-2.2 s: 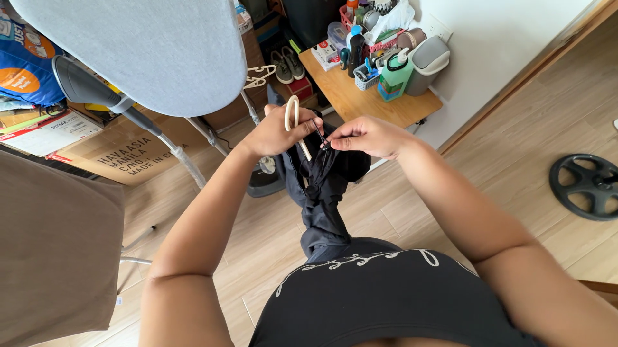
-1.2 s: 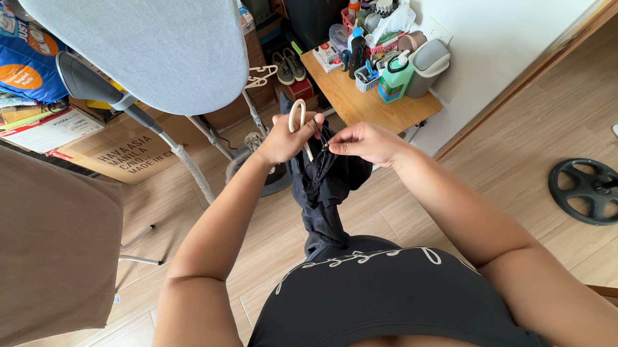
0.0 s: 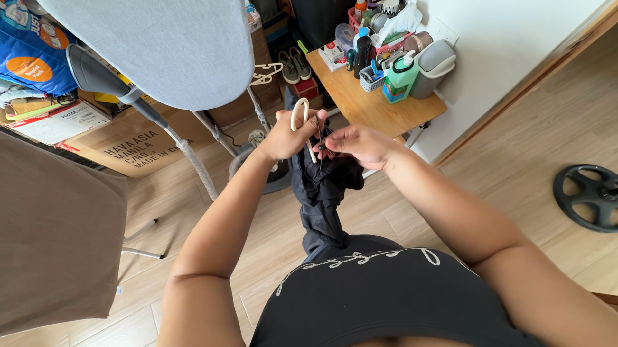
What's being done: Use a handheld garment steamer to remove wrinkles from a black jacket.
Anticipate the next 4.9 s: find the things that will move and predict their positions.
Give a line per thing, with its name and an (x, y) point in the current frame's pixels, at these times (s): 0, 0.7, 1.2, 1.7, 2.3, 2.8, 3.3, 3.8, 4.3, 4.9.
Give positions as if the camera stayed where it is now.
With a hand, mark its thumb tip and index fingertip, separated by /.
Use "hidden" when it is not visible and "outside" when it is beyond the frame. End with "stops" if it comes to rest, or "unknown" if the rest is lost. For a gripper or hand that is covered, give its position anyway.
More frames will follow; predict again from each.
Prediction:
black jacket: (322, 188) (322, 187) (322, 190) (328, 178) (315, 165) (316, 181) (329, 200) (329, 199) stops
white plastic hanger: (305, 133) (300, 139) (308, 139) (314, 121) (334, 126) (345, 167) (351, 175) (348, 178) (351, 180) (359, 176)
left hand: (320, 117)/(318, 130) (319, 126)/(303, 135) (308, 143)/(313, 132) (311, 121)/(314, 117) (322, 118)/(328, 114) (321, 159)/(317, 137) (332, 163)/(334, 149) (327, 169)/(331, 156) (324, 175)/(330, 167) (332, 175)/(326, 171)
right hand: (330, 142)/(320, 150) (339, 156)/(335, 148) (327, 173)/(326, 163) (348, 135)/(354, 134) (332, 141)/(337, 136) (350, 174)/(338, 164) (347, 156)/(344, 161) (344, 168)/(344, 177) (343, 166)/(351, 175) (354, 166)/(353, 169)

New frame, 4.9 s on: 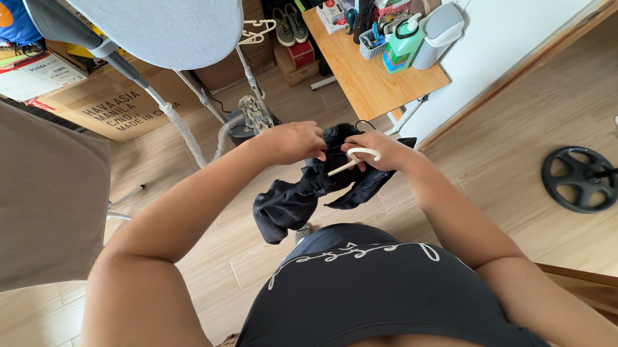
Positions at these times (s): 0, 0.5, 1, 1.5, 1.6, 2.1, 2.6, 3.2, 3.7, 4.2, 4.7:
black jacket: (317, 181) (319, 189) (320, 186) (317, 185) (316, 185) (319, 185) (313, 169) (302, 164) (295, 164) (304, 167) (303, 161)
white plastic hanger: (351, 162) (356, 168) (355, 166) (353, 167) (354, 168) (333, 165) (329, 138) (307, 105) (307, 102) (314, 111) (307, 123)
left hand: (324, 161)/(319, 155) (327, 173)/(328, 164) (322, 165)/(323, 157) (317, 162)/(319, 156) (314, 162)/(317, 155) (320, 145)/(320, 134) (296, 114)/(301, 107) (244, 139)/(241, 135) (221, 154)/(220, 140) (240, 161)/(228, 147) (231, 140)/(225, 132)
right hand: (348, 152)/(346, 154) (342, 153)/(354, 164) (348, 154)/(352, 161) (349, 155)/(353, 161) (350, 159)/(355, 166) (330, 159)/(336, 162) (328, 127)/(332, 133) (308, 109)/(304, 116) (305, 114)/(304, 113) (317, 117)/(310, 115) (309, 125)/(314, 127)

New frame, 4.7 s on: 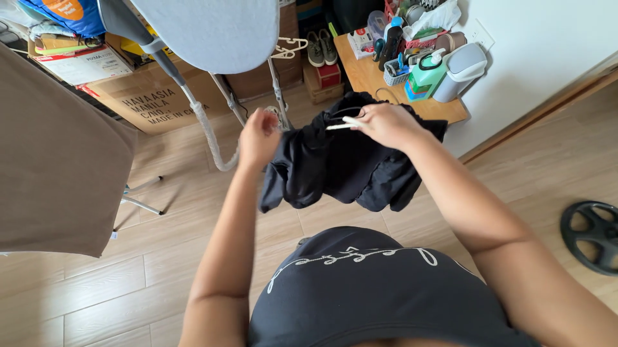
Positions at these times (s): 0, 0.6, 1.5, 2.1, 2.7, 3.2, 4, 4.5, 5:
black jacket: (340, 159) (341, 163) (328, 162) (339, 168) (333, 153) (323, 185) (332, 168) (319, 173) (337, 167)
white plastic hanger: (350, 124) (336, 127) (363, 121) (340, 156) (340, 169) (325, 157) (340, 137) (339, 160) (327, 143)
left hand: (277, 130)/(273, 121) (302, 124)/(296, 115) (270, 135)/(265, 125) (319, 131)/(315, 110) (307, 107)/(321, 96) (314, 170)/(319, 152) (321, 150)/(325, 147) (312, 162)/(322, 158) (311, 151)/(316, 147)
right hand: (352, 126)/(355, 129) (349, 130)/(347, 131) (366, 132)/(361, 120) (349, 155)/(339, 154) (345, 169)/(346, 168) (330, 164)/(331, 161) (365, 116)/(370, 123) (376, 120)/(377, 114) (380, 117)/(386, 116)

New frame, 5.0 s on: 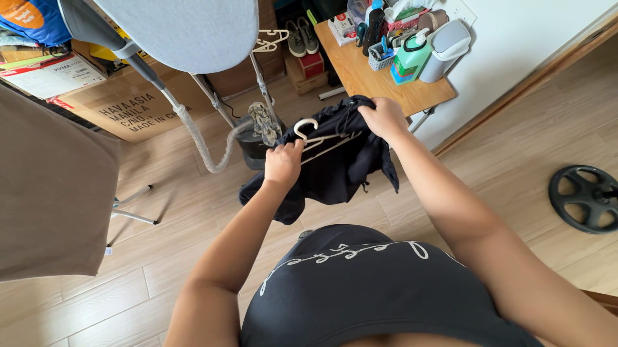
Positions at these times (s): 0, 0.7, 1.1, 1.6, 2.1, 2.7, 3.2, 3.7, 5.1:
black jacket: (323, 166) (326, 168) (321, 164) (324, 160) (323, 171) (314, 150) (290, 144) (233, 123) (229, 55)
white plastic hanger: (311, 143) (317, 134) (325, 146) (323, 152) (306, 124) (298, 103) (263, 82) (200, 21) outside
left hand: (295, 152)/(299, 147) (310, 140)/(312, 135) (312, 148)/(322, 147) (309, 151)/(315, 149) (299, 130)/(302, 124) (300, 106)/(297, 104) (261, 107)/(230, 85) (130, 62)/(129, 66) (167, 114)/(163, 114)
right hand: (361, 110)/(367, 109) (341, 113)/(348, 106) (312, 91)/(304, 86) (321, 56)/(316, 64) (344, 91)/(348, 91) (368, 113)/(369, 102) (319, 86)/(325, 81) (247, 30)/(261, 27) (312, 59)/(320, 56)

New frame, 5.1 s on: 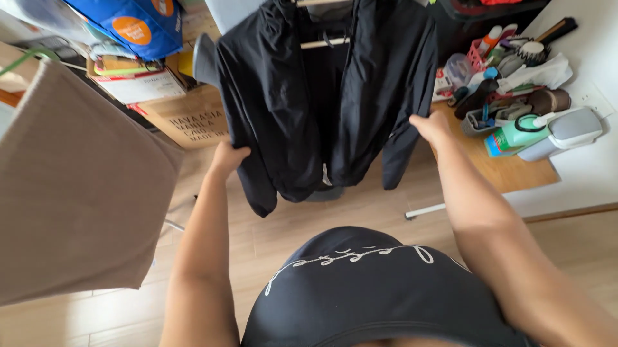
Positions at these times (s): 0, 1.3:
black jacket: (323, 101) (360, 119)
left hand: (247, 151)/(241, 149) (509, 259)/(485, 238)
right hand: (412, 119)/(418, 114) (548, 251)/(543, 259)

